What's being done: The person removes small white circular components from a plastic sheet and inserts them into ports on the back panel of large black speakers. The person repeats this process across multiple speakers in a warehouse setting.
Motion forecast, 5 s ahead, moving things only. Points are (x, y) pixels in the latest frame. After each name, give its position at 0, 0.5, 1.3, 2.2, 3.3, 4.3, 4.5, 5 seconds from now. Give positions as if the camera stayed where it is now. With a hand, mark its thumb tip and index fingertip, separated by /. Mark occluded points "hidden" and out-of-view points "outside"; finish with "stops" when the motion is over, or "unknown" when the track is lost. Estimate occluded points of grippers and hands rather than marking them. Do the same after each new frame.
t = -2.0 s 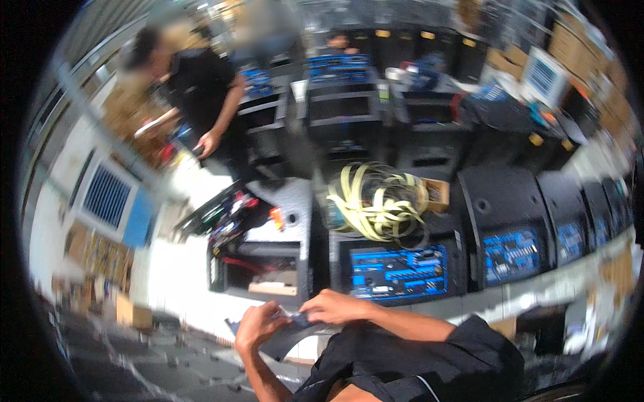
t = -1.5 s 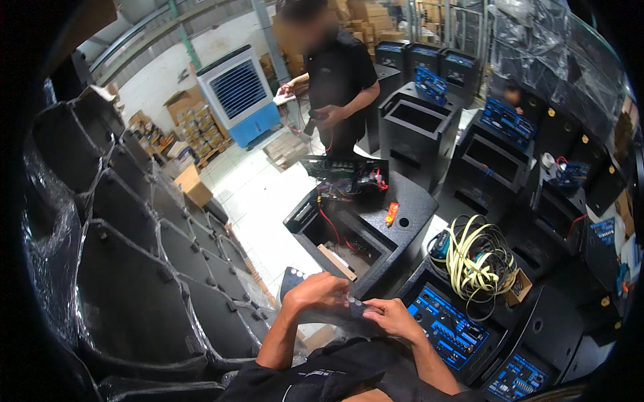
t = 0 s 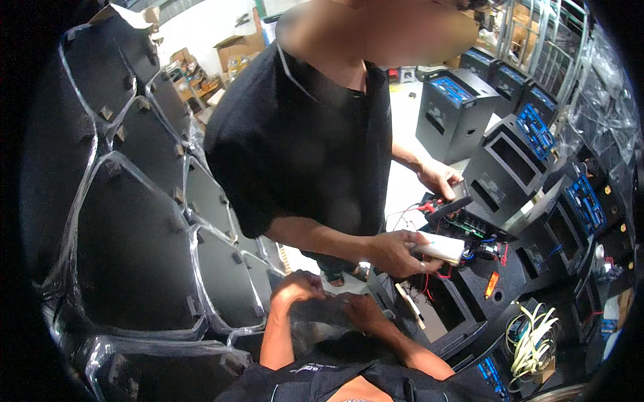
sheet of white round stickers with clear plastic sleeve: (320, 317) (314, 287) (274, 180) (335, 80) (412, 49) (435, 54) (440, 55) (447, 59)
left hand: (323, 298)/(319, 291) (314, 274)/(313, 269) (279, 165)/(278, 155) (342, 87)/(345, 78) (411, 56)/(412, 53) (433, 55)/(433, 53) (437, 55)/(438, 54) (444, 60)/(444, 59)
right hand: (343, 305)/(340, 298) (336, 282)/(334, 273) (293, 178)/(294, 174) (344, 90)/(348, 92) (410, 56)/(413, 58) (432, 57)/(435, 57) (435, 58)/(438, 59) (442, 62)/(446, 61)

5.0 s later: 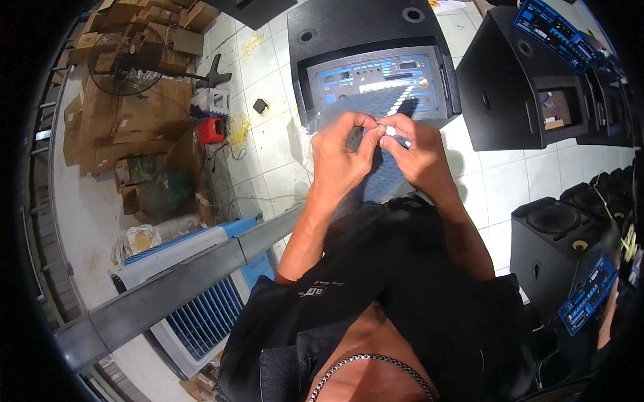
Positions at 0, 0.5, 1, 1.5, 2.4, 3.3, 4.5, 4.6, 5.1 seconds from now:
sheet of white round stickers with clear plastic sleeve: (370, 109) (366, 104) (346, 91) (355, 95) (372, 110) (518, 211) (465, 206) (465, 203) (458, 200)
small white round sticker: hidden hidden hidden hidden (377, 114) (365, 104) stops
left hand: (379, 128)/(371, 124) (380, 121)/(374, 118) (378, 118)/(372, 113) (380, 122)/(374, 117) (370, 116)/(373, 118) (371, 99)/(371, 102) (370, 101)/(368, 103) (370, 101)/(368, 103) (369, 99)/(360, 102)
right hand: (383, 139)/(384, 122) (386, 130)/(384, 116) (385, 124)/(382, 112) (385, 125)/(384, 115) (402, 124)/(406, 113) (538, 244)/(541, 241) (474, 234)/(477, 229) (473, 233)/(476, 228) (471, 229)/(474, 224)

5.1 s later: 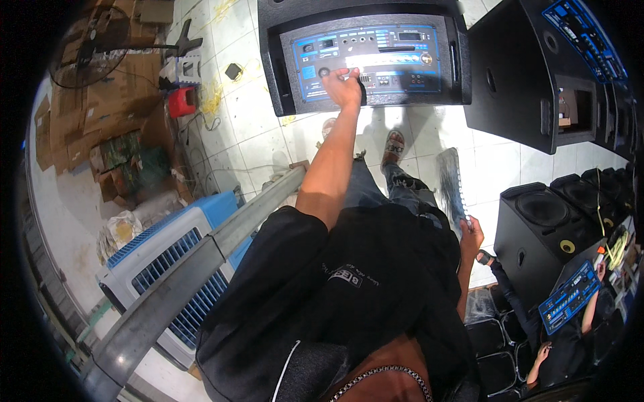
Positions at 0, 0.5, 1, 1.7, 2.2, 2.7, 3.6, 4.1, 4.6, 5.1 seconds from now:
sheet of white round stickers with clear plastic sleeve: (451, 189) (420, 161) (282, 173) (195, 139) (163, 99) (126, 19) hidden hidden hidden hidden
small white round sticker: (355, 74) (350, 72) (343, 69) (343, 69) hidden hidden hidden hidden hidden hidden
left hand: (357, 71)/(346, 73) (337, 75)/(336, 79) (269, 165)/(259, 150) (197, 141)/(194, 134) (161, 93)/(160, 89) (140, 10)/(130, 5) unknown
right hand: (461, 222)/(465, 216) (448, 196)/(447, 189) (301, 171)/(292, 166) (208, 134)/(205, 128) (182, 86)/(179, 81) (157, 6)/(158, 3) unknown

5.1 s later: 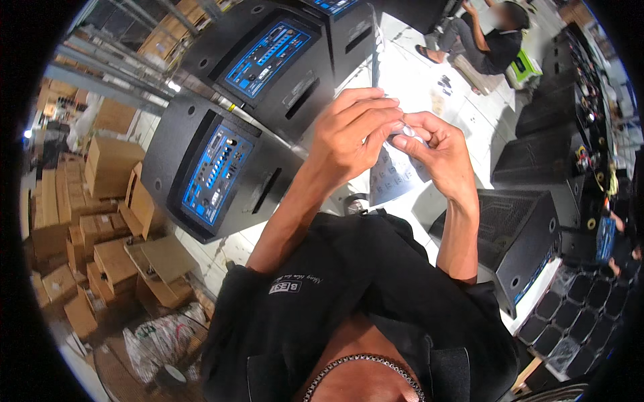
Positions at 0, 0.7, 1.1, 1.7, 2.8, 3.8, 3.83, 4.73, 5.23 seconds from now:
sheet of white round stickers with clear plastic sleeve: (402, 111) (338, 127) (330, 126) (326, 127) (335, 129) (360, 132) (361, 131) (346, 173) (345, 174)
left hand: (393, 122)/(397, 113) (346, 138)/(341, 132) (335, 141)/(328, 136) (333, 145)/(323, 136) (343, 150)/(334, 142) (347, 147)/(342, 138) (347, 148)/(341, 139) (359, 147)/(353, 139) (359, 148)/(356, 141)
right hand: (395, 140)/(391, 122) (349, 161)/(351, 139) (339, 162)/(341, 139) (334, 163)/(336, 140) (340, 163)/(343, 143) (342, 164)/(344, 146) (342, 166)/(343, 147) (356, 164)/(361, 144) (356, 166)/(363, 142)

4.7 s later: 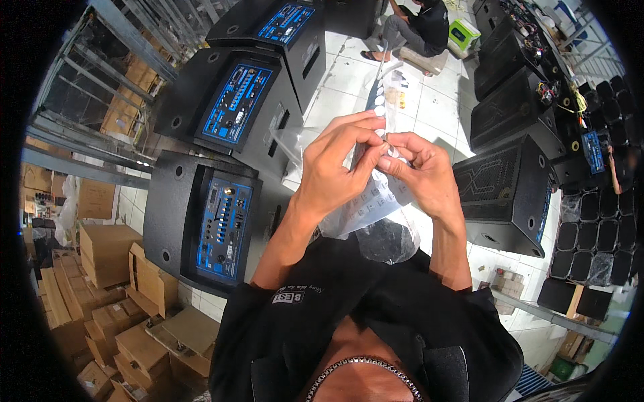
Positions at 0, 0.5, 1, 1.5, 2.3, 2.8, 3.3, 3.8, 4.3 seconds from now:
sheet of white round stickers with clear plastic sleeve: (374, 171) (374, 172) (374, 176) (360, 170) (389, 162) (389, 170) (386, 172) (386, 169) (382, 176)
small white round sticker: hidden hidden hidden (346, 140) (233, 233) stops
left hand: (380, 145)/(375, 139) (379, 146)/(378, 139) (379, 150)/(377, 144) (339, 145)/(343, 142) (231, 234)/(234, 236) (233, 234)/(235, 236) (233, 234)/(236, 236) (233, 232)/(235, 237) (234, 234)/(232, 242)
right hand: (380, 161)/(375, 144) (380, 162)/(377, 142) (380, 163)/(377, 143) (376, 158)/(379, 139) (404, 162)/(403, 151) (395, 166)/(397, 154) (391, 169)/(392, 158) (389, 172)/(393, 160) (386, 175)/(390, 164)

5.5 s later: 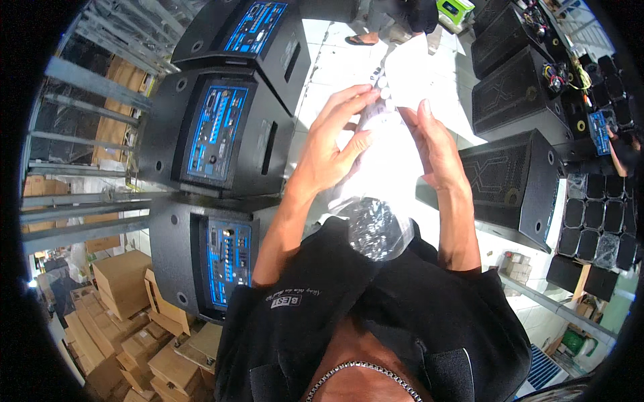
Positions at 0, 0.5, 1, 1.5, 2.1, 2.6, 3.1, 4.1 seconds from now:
sheet of white round stickers with clear plastic sleeve: (387, 146) (395, 73) (325, 21) (299, 18) (300, 25) (296, 27) (303, 35) (298, 38)
left hand: (378, 135)/(377, 96) (387, 64)/(379, 45) (331, 15)/(330, 3) (313, 2)/outside (310, 3)/outside (306, 5)/outside (308, 11)/(303, 6) (304, 13)/(299, 6)
right hand: (421, 99)/(384, 110) (404, 73)/(404, 64) (333, 23)/(335, 19) (312, 13)/(315, 8) (313, 12)/(314, 8) (311, 15)/(312, 10) (313, 23)/(314, 19) (308, 25)/(310, 21)

